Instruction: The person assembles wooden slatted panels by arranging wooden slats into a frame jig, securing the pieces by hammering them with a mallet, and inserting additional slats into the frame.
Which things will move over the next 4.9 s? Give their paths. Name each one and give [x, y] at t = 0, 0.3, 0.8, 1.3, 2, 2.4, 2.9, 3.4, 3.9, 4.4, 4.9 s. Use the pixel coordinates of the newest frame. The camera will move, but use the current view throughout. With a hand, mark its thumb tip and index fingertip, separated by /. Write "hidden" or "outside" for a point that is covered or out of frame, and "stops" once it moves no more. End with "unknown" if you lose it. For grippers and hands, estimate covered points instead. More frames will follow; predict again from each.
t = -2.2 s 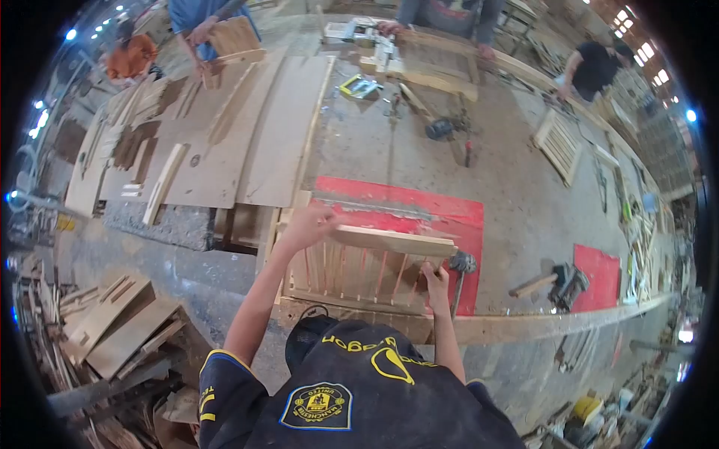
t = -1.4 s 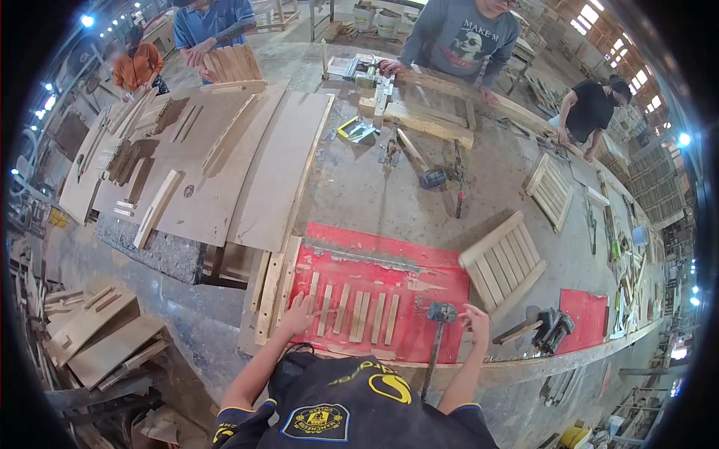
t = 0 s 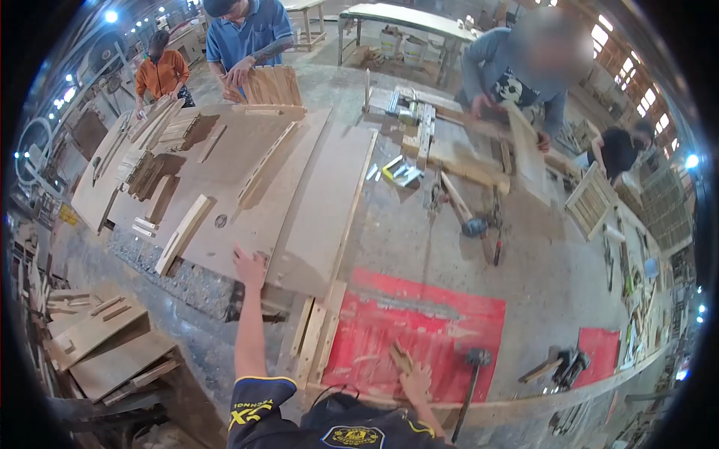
bunch of short wooden spacer sticks: [402, 360] [402, 360] [413, 353] [464, 367] [463, 365] [451, 369] [403, 367] [379, 360] [410, 350] [426, 366] [412, 371]
long wooden rail: [267, 163] [267, 163] [329, 249] [415, 328] [421, 294] [413, 298] stops
left hand: [255, 254]/[235, 243] [247, 206]/[232, 194] [370, 290]/[372, 290] [425, 336]/[425, 315] [400, 298]/[409, 285] [401, 307]/[404, 286] [416, 375]/[414, 367] [379, 344]/[377, 347] [419, 362]/[413, 356] [423, 385]/[417, 372] [407, 391]/[403, 381]
right hand: [404, 374]/[416, 367] [403, 370]/[415, 364] [411, 362]/[422, 360] [451, 378]/[455, 375] [452, 378]/[455, 376] [440, 383]/[443, 380] [396, 376]/[402, 366] [397, 377]/[393, 371] [407, 361]/[395, 357] [406, 382]/[398, 376] [393, 380]/[384, 374]

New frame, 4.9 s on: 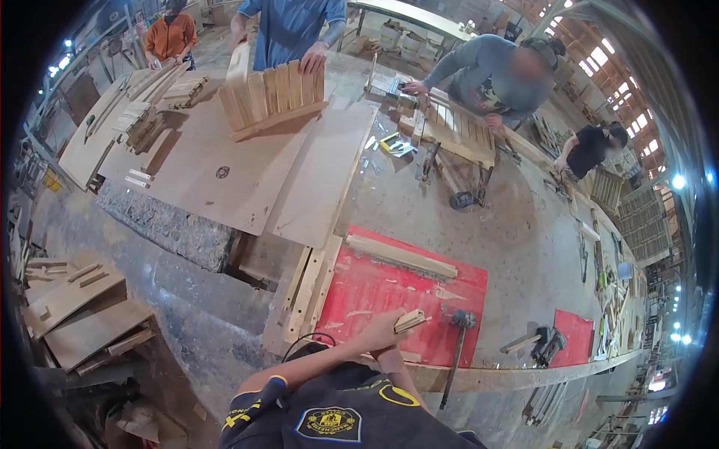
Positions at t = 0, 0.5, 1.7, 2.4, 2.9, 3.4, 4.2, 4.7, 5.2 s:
bunch of short wooden spacer sticks: [408, 321] [398, 323] [370, 299] [369, 307] [368, 321] [378, 318] [259, 213] [296, 277] [348, 327]
slatted wooden panel frame: [273, 99] [273, 99] [273, 99] [273, 99] [273, 99] [273, 99] [288, 171] [361, 265] [387, 305]
left hand: [409, 332]/[404, 323] [401, 337]/[394, 326] [378, 308]/[370, 300] [376, 318]/[370, 309] [371, 334]/[370, 321] [384, 328]/[381, 320] [265, 216]/[257, 213] [302, 289]/[296, 287] [344, 337]/[339, 325]
right hand: [388, 333]/[378, 328] [385, 333]/[374, 328] [379, 305]/[362, 305] [377, 314]/[357, 313] [372, 327]/[353, 322] [374, 322]/[361, 319] [333, 159]/[344, 153] [421, 290]/[423, 300] [432, 329]/[441, 331]

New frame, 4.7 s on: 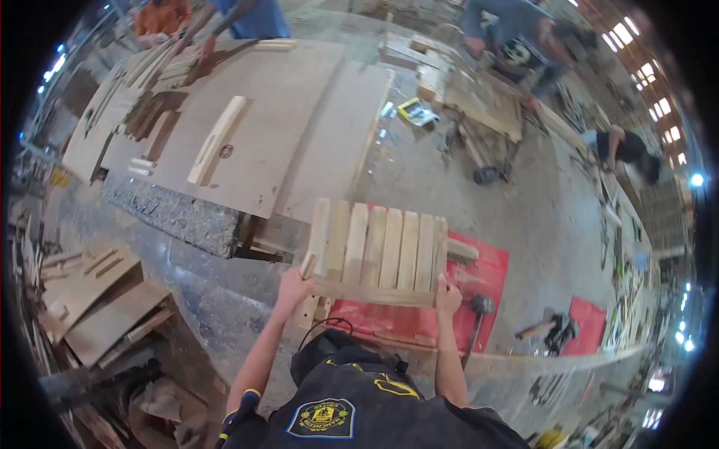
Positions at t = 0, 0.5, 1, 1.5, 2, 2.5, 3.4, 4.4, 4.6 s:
bunch of short wooden spacer sticks: [308, 266] [363, 313] [355, 309] [361, 248] [361, 236] [371, 233] [386, 250] [410, 264] [409, 264]
slatted wooden panel frame: [377, 253] [406, 295] [401, 300] stops
left hand: [313, 279]/[308, 276] [358, 324]/[354, 310] [347, 322]/[341, 311] [370, 260]/[363, 258] [369, 247]/[361, 246] [383, 240]/[374, 243] [398, 255]/[390, 256] [409, 273]/[414, 260] [403, 273]/[411, 258]
right hand: [440, 277]/[441, 286] [449, 315]/[457, 317] [439, 326]/[448, 331] [370, 278]/[370, 279] [355, 292]/[358, 294] [382, 272]/[384, 278] [389, 278]/[391, 283] [409, 286]/[413, 291] [406, 284]/[409, 289]

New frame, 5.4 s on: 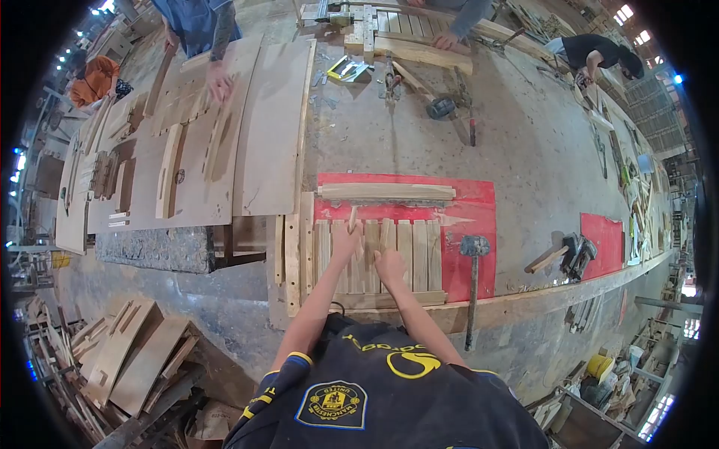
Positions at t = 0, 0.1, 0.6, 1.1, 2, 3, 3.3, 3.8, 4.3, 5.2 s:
bunch of short wooden spacer sticks: [353, 219] [352, 221] [360, 223] [368, 209] [387, 226] hidden hidden hidden hidden hidden
long wooden rail: [386, 192] [386, 192] [386, 192] [386, 192] [386, 192] [389, 191] [387, 193] [384, 205] [380, 209] [378, 212]
black rubber mallet with dark handle: [475, 262] [475, 262] [475, 262] [475, 262] [475, 262] [475, 262] [475, 262] [475, 262] [475, 262] [459, 265]
left hand: [360, 224]/[357, 232] [359, 226]/[354, 234] [369, 229]/[362, 235] [375, 210]/[378, 218] [395, 228]/[402, 237] [384, 194]/[383, 174] [381, 198]/[383, 179] [376, 212]/[377, 193] [372, 219]/[372, 198] [368, 218]/[371, 201]
right hand: [376, 250]/[386, 257] [375, 254]/[385, 259] [377, 267]/[383, 272] [395, 255]/[399, 260] [414, 262]/[416, 262] [427, 277]/[433, 280] [426, 279]/[432, 283] [425, 281]/[439, 281] [427, 273]/[440, 280] [459, 280]/[463, 279]

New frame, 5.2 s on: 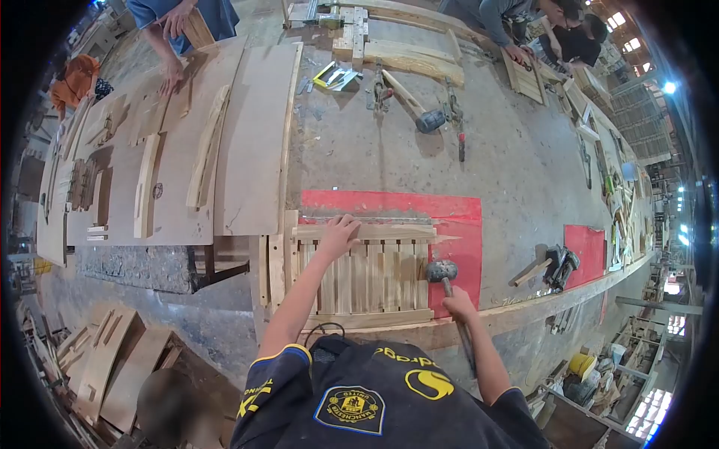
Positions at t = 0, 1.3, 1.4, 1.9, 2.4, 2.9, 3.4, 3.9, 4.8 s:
black rubber mallet with dark handle: [446, 284] [439, 219] [448, 201] [477, 181] [453, 171] [447, 181] [450, 194] [469, 177] [444, 207]
left hand: [356, 240]/[359, 223] [341, 232]/[346, 223] [340, 232]/[345, 221] [343, 232]/[345, 222] [343, 231]/[346, 224] [341, 233]/[345, 224] [340, 235]/[344, 223] [352, 237]/[356, 221] [357, 233]/[356, 223]
right hand: [446, 299]/[450, 298] [451, 220]/[454, 212] [460, 217]/[464, 209] [466, 201]/[472, 196] [440, 195]/[449, 188] [446, 208]/[451, 199] [456, 215]/[461, 206] [460, 200]/[468, 194] [459, 229]/[460, 218]

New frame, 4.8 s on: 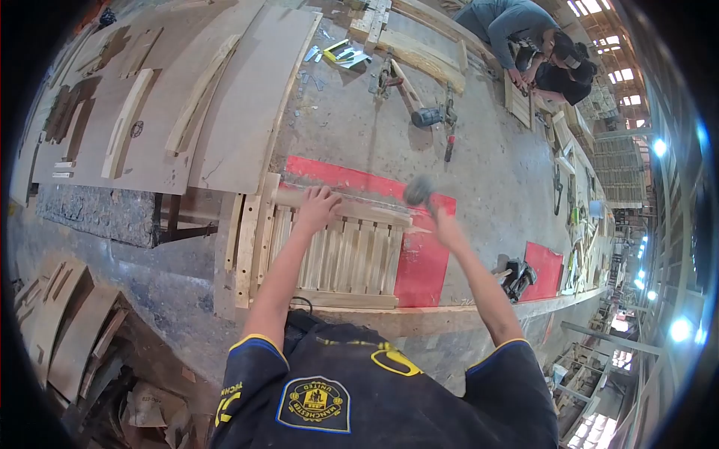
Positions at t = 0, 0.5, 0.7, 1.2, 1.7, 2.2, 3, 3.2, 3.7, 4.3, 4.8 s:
long wooden rail: [344, 207] [342, 209] [343, 208] [314, 201] [343, 208] [343, 208] [342, 214] [342, 214] [325, 217] [351, 220] [389, 221]
slatted wooden panel frame: [337, 260] [337, 260] [337, 260] [337, 260] [337, 260] [337, 260] [337, 260] [337, 260] [337, 260] [338, 255] [360, 246]
black rubber mallet with dark handle: [425, 199] [444, 184] [447, 182] [321, 160] [351, 160] [436, 139] [389, 187] [492, 54] [381, 163] [443, 276] [459, 288]
left hand: [339, 207]/[339, 197] [338, 210]/[337, 199] [338, 212]/[336, 197] [362, 219]/[354, 200] [364, 272]/[371, 257] [357, 269]/[367, 255] [291, 209]/[297, 193] [287, 221]/[293, 198] [286, 274]/[284, 262] [325, 219]/[323, 197] [261, 253]/[258, 247]
right hand: [436, 223]/[439, 213] [438, 200]/[449, 189] [442, 207]/[445, 203] [332, 182]/[336, 173] [361, 176]/[366, 175] [438, 170]/[439, 169] [409, 217]/[414, 210] [483, 94]/[488, 103] [376, 212]/[378, 204] [423, 290]/[436, 286] [432, 268]/[433, 264]

